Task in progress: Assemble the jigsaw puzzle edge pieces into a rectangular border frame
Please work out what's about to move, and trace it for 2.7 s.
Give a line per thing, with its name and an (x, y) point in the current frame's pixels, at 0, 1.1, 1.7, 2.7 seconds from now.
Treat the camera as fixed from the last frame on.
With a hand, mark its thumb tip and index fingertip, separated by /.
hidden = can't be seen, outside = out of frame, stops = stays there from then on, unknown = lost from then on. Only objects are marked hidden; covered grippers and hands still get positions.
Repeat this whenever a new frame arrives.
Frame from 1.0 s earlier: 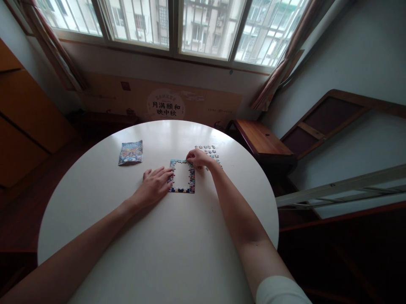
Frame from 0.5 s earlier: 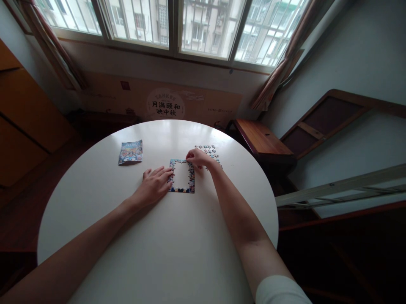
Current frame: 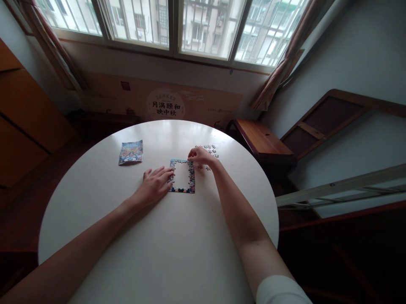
right hand: (189, 161)/(189, 160) (187, 154)/(188, 154) (192, 181)/(193, 177) (191, 189)/(188, 180)

